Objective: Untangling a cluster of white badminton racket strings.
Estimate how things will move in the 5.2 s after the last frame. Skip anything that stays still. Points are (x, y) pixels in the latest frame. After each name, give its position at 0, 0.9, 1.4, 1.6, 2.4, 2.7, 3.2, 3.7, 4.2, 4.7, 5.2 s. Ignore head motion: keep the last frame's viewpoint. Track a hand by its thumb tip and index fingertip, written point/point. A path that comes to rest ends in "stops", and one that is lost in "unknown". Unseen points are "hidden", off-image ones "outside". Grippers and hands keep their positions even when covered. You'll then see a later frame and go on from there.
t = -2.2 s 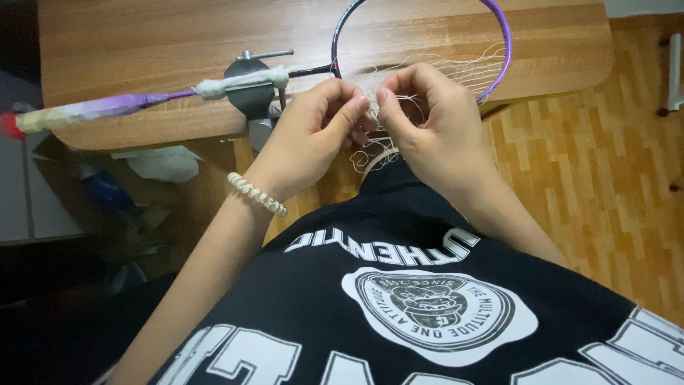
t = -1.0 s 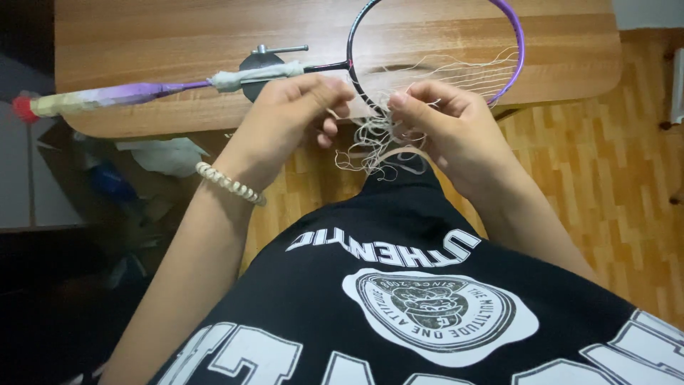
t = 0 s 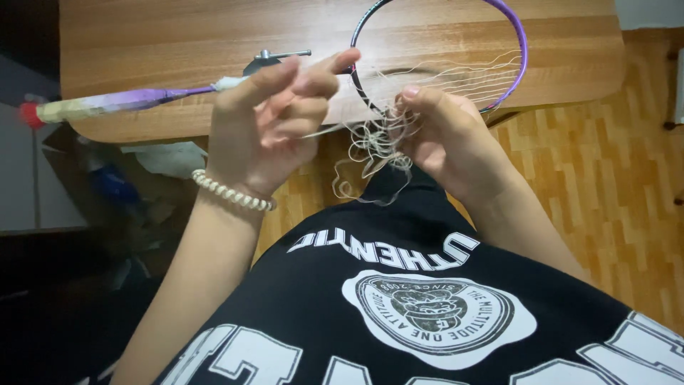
tangled white racket string: (383, 139) (420, 127) (432, 120) (444, 113) (467, 103) (496, 97) (503, 88) (468, 88) (441, 88) (434, 91) (446, 88)
left hand: (287, 71)/(345, 49) (145, 106)/(179, 155) (151, 208)/(150, 209) (139, 194)/(141, 196) (87, 225)/(62, 211) (112, 237)/(122, 243) (91, 257)/(94, 273) (223, 215)/(224, 204) (417, 123)/(414, 104) (400, 87)/(401, 75) (211, 43)/(223, 44)
right hand: (414, 91)/(393, 96) (446, 89)/(442, 102) (452, 79)/(447, 95) (470, 73)/(465, 86) (478, 72)/(467, 85) (508, 62)/(502, 68) (515, 57)/(502, 70) (468, 57)/(464, 67) (436, 47)/(432, 62) (431, 46)/(425, 56) (437, 58)/(437, 70)

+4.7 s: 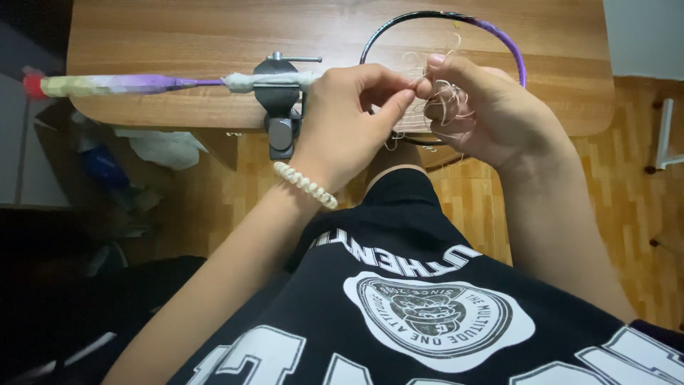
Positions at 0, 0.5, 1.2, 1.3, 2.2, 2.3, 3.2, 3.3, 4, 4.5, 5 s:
tangled white racket string: (444, 101) (455, 99) (428, 91) (439, 88) (440, 71) (440, 70) (434, 86) (438, 82) (419, 86) (413, 88) (411, 87)
left hand: (412, 94)/(414, 83) (236, 33)/(247, 35) (258, 165)/(260, 171) (239, 147)/(251, 160) (86, 72)/(112, 95) (119, 80)/(137, 94) (438, 89)/(427, 73) (439, 93)/(425, 77) (412, 90)/(404, 77) (393, 83)/(394, 75) (403, 101)/(402, 83)
right hand: (443, 59)/(436, 68) (447, 72)/(446, 83) (442, 60)/(423, 71) (445, 63)/(430, 76) (455, 65)/(444, 76) (452, 67)/(445, 74) (486, 72)/(502, 63) (444, 101)/(465, 66) (432, 92)/(435, 72) (433, 89)/(435, 81) (421, 86)/(424, 89)

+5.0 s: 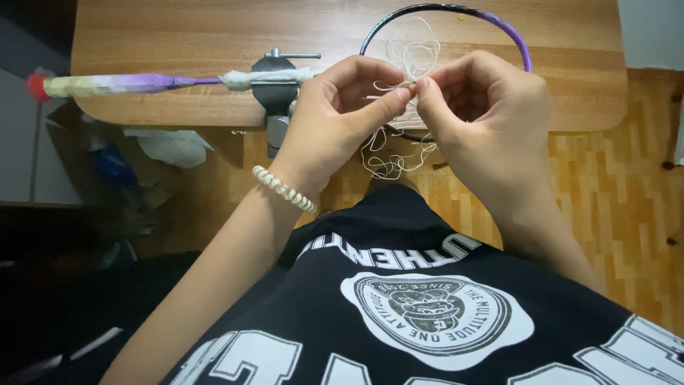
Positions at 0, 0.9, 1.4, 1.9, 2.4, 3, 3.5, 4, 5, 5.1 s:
tangled white racket string: (408, 86) (391, 103) (372, 98) (371, 97) (375, 104) (364, 122) (374, 132) (367, 123) (346, 138) (338, 138)
left hand: (401, 100)/(400, 81) (379, 100)/(386, 89) (358, 95)/(365, 88) (358, 99)/(365, 91) (359, 96)/(367, 93) (355, 108)/(355, 97) (376, 115)/(370, 110) (361, 100)/(360, 91) (338, 106)/(340, 101) (339, 103)/(335, 101)
right hand: (418, 84)/(422, 87) (438, 71)/(441, 43) (465, 58)/(473, 64) (564, 19)/(550, 37) (558, 26)/(547, 43) (574, 76)/(564, 76) (558, 53)/(537, 68) (420, 119)/(415, 116) (601, 48)/(581, 59) (629, 49)/(601, 72)

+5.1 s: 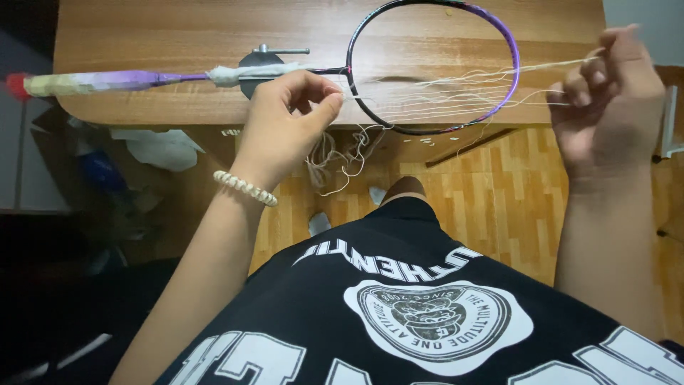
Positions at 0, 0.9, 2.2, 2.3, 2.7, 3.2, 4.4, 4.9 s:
tangled white racket string: (338, 135) (351, 156) (279, 127) (275, 126) (283, 150) (285, 172) (379, 126) (371, 128)
left hand: (339, 100)/(335, 97) (330, 145)/(338, 147) (172, 190)/(183, 187) (126, 199)/(139, 199) (186, 235)/(200, 244) (241, 217)/(236, 215) (374, 117)/(380, 117) (367, 106)/(374, 114)
right hand: (625, 45)/(597, 67) (378, 163)/(369, 161) (574, 110)/(556, 122) (569, 111)/(552, 122) (402, 159)/(414, 170) (299, 158)/(292, 153) (394, 121)/(389, 97) (402, 115)/(397, 77)

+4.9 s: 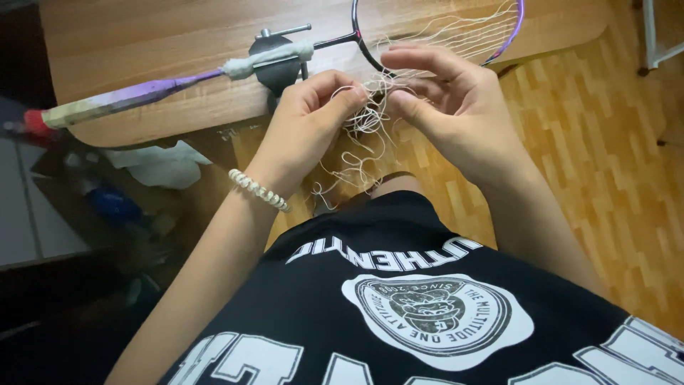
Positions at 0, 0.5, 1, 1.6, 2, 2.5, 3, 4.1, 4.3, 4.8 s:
tangled white racket string: (367, 115) (363, 115) (357, 118) (369, 124) (372, 126) (345, 115) (362, 113) (413, 113) (458, 93) (490, 84)
left hand: (359, 93)/(368, 100) (368, 103)/(370, 105) (364, 96)/(357, 105) (363, 103)/(354, 113) (361, 102)/(353, 110) (352, 92)/(356, 80) (355, 102)/(360, 95) (343, 113)/(343, 111) (301, 128)/(305, 141) (144, 175)/(141, 180)
right hand: (396, 99)/(386, 58) (389, 89)/(380, 86) (390, 81)/(391, 79) (439, 52)/(433, 62) (441, 53)/(434, 57) (364, 132)/(346, 126) (397, 82)/(393, 93) (444, 60)/(430, 62) (506, 49)/(496, 47) (572, 60)/(562, 71)

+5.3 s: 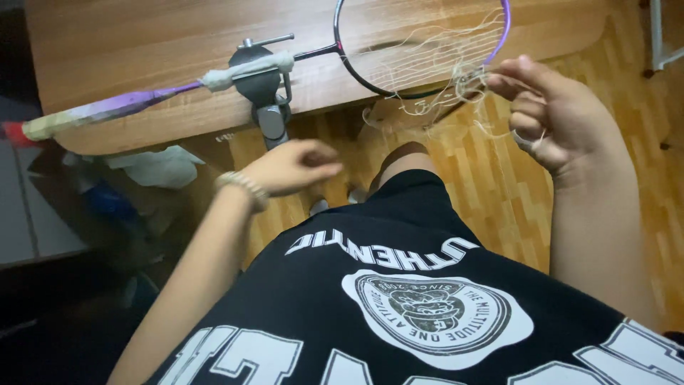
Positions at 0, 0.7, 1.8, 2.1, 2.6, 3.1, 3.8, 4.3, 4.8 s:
tangled white racket string: (468, 88) (401, 137) (291, 194) (286, 155) (287, 152) (279, 155) (296, 135) (252, 119) (323, 139)
left hand: (338, 172)/(331, 158) (392, 108)/(413, 111) (305, 141)/(326, 149) (267, 95)/(320, 117) (263, 112)/(310, 84) (285, 100)/(314, 100) (297, 119)/(315, 123) (244, 97)/(260, 96) (319, 104)/(336, 109)
right hand: (525, 60)/(505, 69) (429, 198)/(416, 194) (453, 80)/(446, 94) (436, 104)/(424, 115) (450, 93)/(440, 103) (393, 105)/(401, 83) (426, 142)/(419, 146) (479, 156)/(483, 161) (344, 122)/(326, 109)

